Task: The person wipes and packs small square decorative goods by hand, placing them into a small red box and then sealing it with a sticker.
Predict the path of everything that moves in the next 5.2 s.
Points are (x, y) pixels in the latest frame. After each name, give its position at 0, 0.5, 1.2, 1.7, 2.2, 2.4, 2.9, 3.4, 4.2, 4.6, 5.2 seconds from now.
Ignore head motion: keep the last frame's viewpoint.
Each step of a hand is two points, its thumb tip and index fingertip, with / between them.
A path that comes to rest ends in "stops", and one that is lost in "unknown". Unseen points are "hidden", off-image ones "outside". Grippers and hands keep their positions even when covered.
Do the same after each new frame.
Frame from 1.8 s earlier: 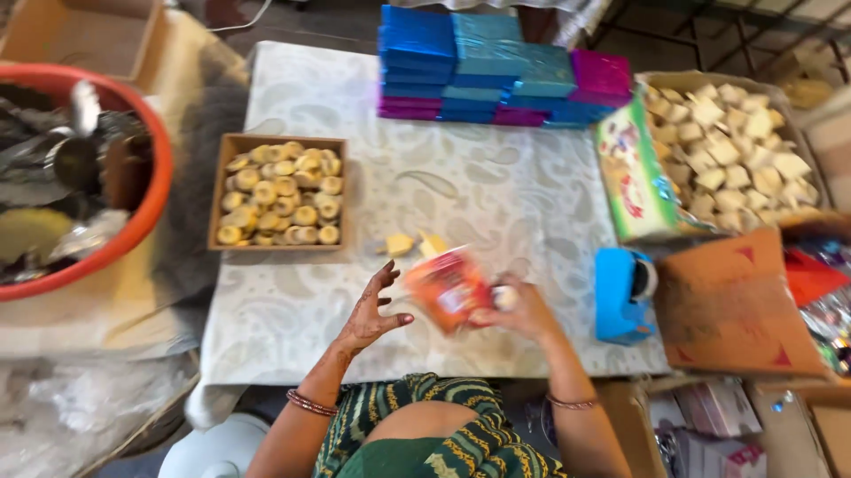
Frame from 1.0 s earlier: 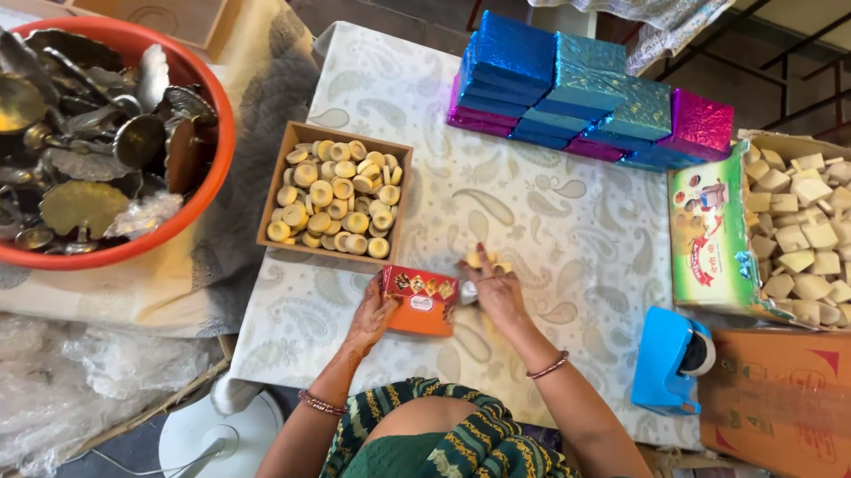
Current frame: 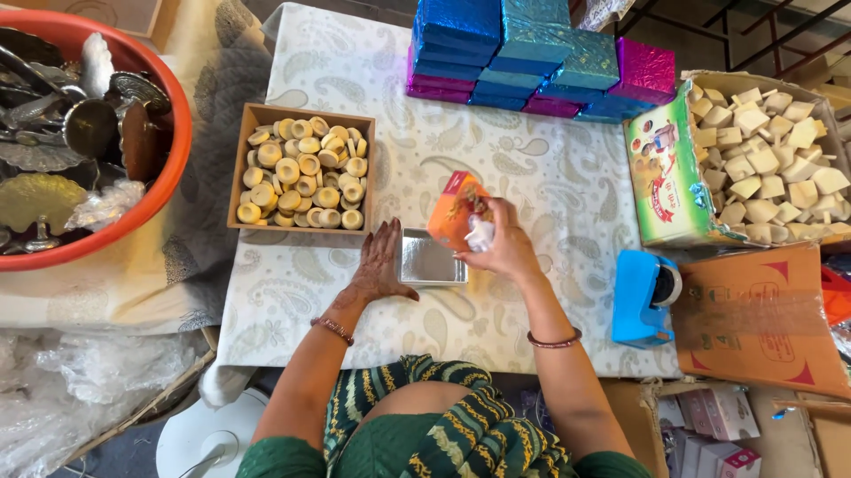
red and orange box lid: (459, 212) (340, 293) (324, 274) stops
silver-lined box base: (432, 258) (449, 266) (449, 274) (450, 265) (453, 266) (449, 267) (447, 267) (443, 265) (454, 267) (447, 266) (448, 264)
white wiping cloth: (479, 235) (402, 319) (436, 279) (437, 264) (432, 266) (440, 276) (437, 272) (440, 257) (439, 257) (442, 262) (439, 254)
left hand: (414, 300)/(396, 224) (307, 280)/(303, 249) (433, 311)/(417, 238) (440, 311)/(415, 238) (440, 302)/(420, 237) (439, 304)/(414, 236) (438, 303)/(412, 235) (435, 304)/(410, 235) (438, 304)/(417, 237) (437, 303)/(413, 236) (437, 296)/(412, 232)
right hand: (457, 262)/(483, 201) (394, 345)/(388, 293) (441, 295)/(439, 292) (431, 272)/(435, 266) (426, 277)/(436, 267) (438, 288)/(436, 271) (440, 288)/(435, 273) (453, 266)/(440, 260) (440, 280)/(430, 274) (447, 261)/(448, 247) (439, 274)/(426, 270)

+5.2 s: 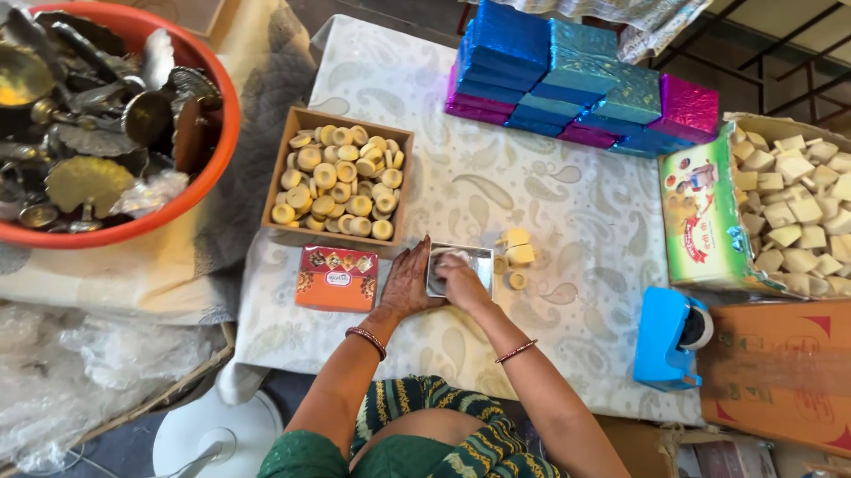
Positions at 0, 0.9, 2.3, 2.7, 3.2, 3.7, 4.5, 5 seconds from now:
right hand: (449, 280)/(436, 276) (452, 274)/(458, 263) (450, 280)/(444, 280) (462, 276)/(462, 256) (448, 258)/(450, 246) (443, 281)/(433, 265) (433, 277)/(442, 269) (440, 279)/(435, 268)

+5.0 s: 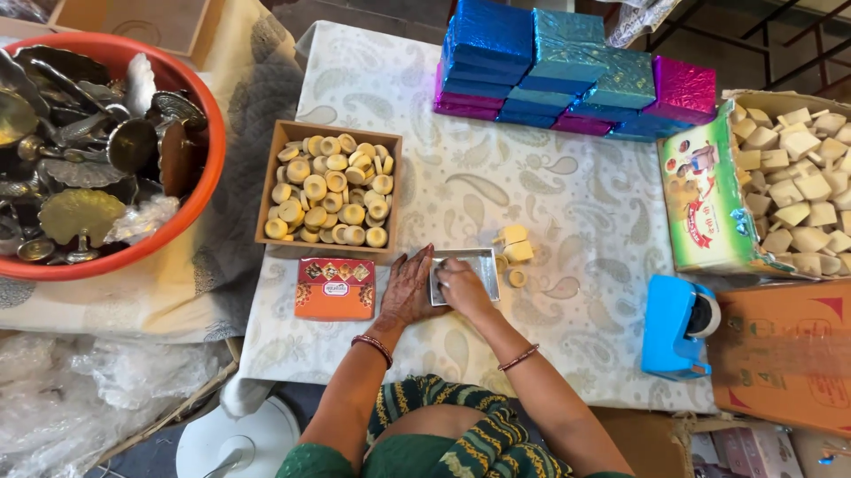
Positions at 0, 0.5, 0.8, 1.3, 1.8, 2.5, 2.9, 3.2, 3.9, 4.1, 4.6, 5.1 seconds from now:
white wiping cloth: (440, 271) (464, 273) (441, 280) (521, 265) (537, 288) (489, 292) (506, 267) (506, 263) (473, 278) (510, 294) (487, 287) (498, 301)
square wooden piece with peg: (519, 250) (519, 250) (519, 250) (519, 254) (523, 255) (442, 270) (441, 261) (443, 263) (436, 256) (434, 254) hidden hidden
square wooden piece with peg: (513, 234) (513, 234) (513, 234) (513, 234) (513, 234) (513, 234) (514, 235) (515, 230) (467, 256) stops
round wooden disc: (501, 262) (501, 262) (501, 262) (501, 262) (501, 262) hidden hidden hidden hidden (494, 267) (486, 260) (452, 272)
left hand: (450, 312)/(429, 247) (453, 312)/(429, 246) (449, 314)/(427, 249) (440, 289)/(427, 243) (442, 294)/(432, 266) (441, 276)/(431, 256) (447, 282)/(446, 257) (450, 278)/(444, 250) (432, 275)/(443, 256) stops
right hand: (443, 286)/(437, 275) (457, 273)/(467, 271) (446, 294)/(436, 285) (524, 248)/(538, 239) (535, 264)/(537, 259) (489, 263)/(494, 255) (507, 224)/(530, 229) (502, 234)/(525, 221) (461, 268)/(478, 253) (505, 267)/(508, 251) (479, 274)/(492, 254) (456, 283)/(457, 273)

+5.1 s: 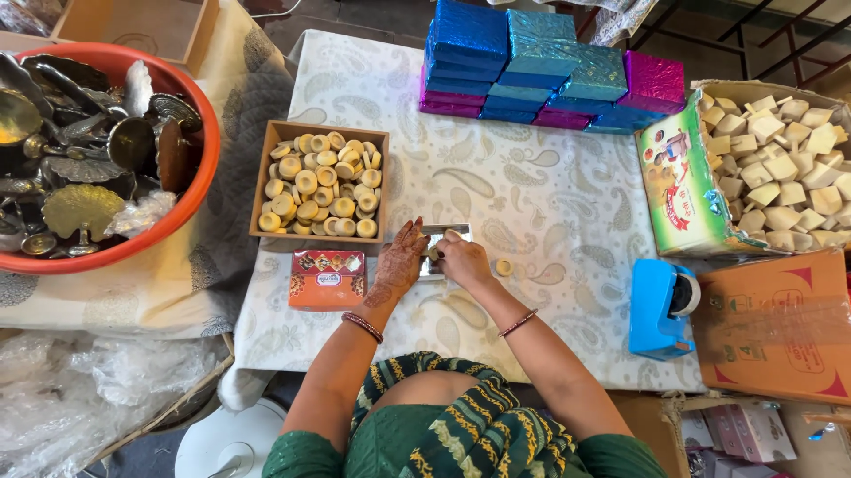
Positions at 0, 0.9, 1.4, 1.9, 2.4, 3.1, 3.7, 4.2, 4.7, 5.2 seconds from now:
red and orange box lid: (327, 279) (327, 279) (327, 279) (327, 279) (331, 279) (435, 273) (435, 248) (429, 245) stops
white wiping cloth: (481, 279) (502, 303) (457, 286) (457, 278) (449, 319) (469, 319) (469, 292) (437, 230) (426, 265) (443, 235)
round wooden disc: (503, 267) (500, 267) (442, 252) (426, 260) (426, 260) hidden hidden hidden hidden hidden
left hand: (416, 254)/(428, 238) (435, 264)/(427, 221) (433, 252)/(425, 215) (424, 279)/(406, 227) (333, 277)/(305, 260) (407, 288)/(392, 273) (413, 260)/(398, 243) (427, 279)/(406, 220) (416, 277)/(393, 219) (424, 277)/(399, 218)
right hand: (440, 264)/(440, 254) (498, 274)/(502, 252) (441, 263)/(450, 242) (441, 252)/(449, 238) (428, 296)/(427, 289) (464, 289)/(476, 270) (465, 263)/(475, 251) (429, 248)/(444, 219) (428, 283)/(409, 260) (411, 254)/(424, 219)

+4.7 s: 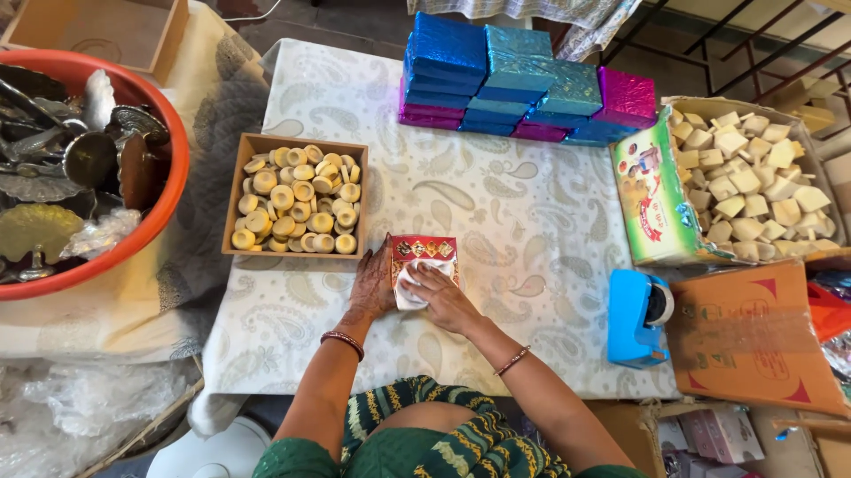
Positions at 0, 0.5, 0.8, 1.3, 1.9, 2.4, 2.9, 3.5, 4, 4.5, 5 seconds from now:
white wiping cloth: (418, 284) (435, 254) (414, 270) (441, 252) (441, 272) (414, 262) (431, 245) (432, 252) (421, 244) (445, 258) (424, 290)
left hand: (408, 295)/(384, 237) (415, 296)/(391, 236) (408, 295)/(385, 232) (417, 297)/(387, 237) (418, 293)/(386, 234) (404, 291)/(391, 240) (424, 293)/(393, 235) (423, 298)/(393, 239) (429, 299)/(396, 235) (428, 300)/(396, 237) (423, 296)/(395, 236)
right hand: (421, 302)/(400, 279) (402, 273)/(416, 237) (401, 297)/(387, 269) (441, 270)/(424, 256) (444, 290)/(426, 287) (403, 287)/(391, 265) (423, 257)/(416, 244) (421, 273)/(423, 245) (423, 251)/(432, 224) (450, 274)/(443, 266) (440, 292)/(424, 286)

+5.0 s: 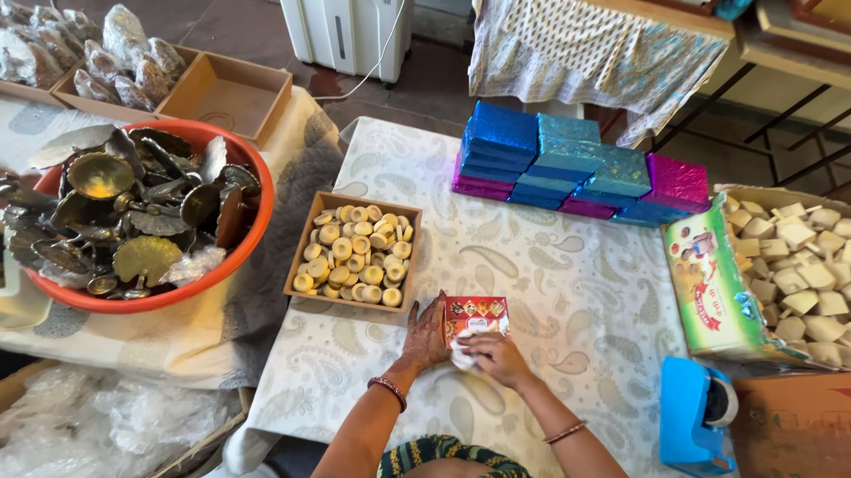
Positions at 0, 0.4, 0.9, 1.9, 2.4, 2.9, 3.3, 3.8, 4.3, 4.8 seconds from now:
white wiping cloth: (464, 349) (451, 313) (483, 314) (477, 344) (446, 314) (450, 325) (469, 302) (497, 309) (472, 315) (457, 337)
right hand: (480, 353)/(463, 346) (453, 332)/(446, 319) (469, 336)/(487, 311) (494, 351)/(477, 348) (433, 352)/(441, 319) (447, 353)/(443, 330) (459, 310)/(462, 290) (492, 325)/(495, 301) (467, 331)/(466, 310) (459, 357)/(449, 332)

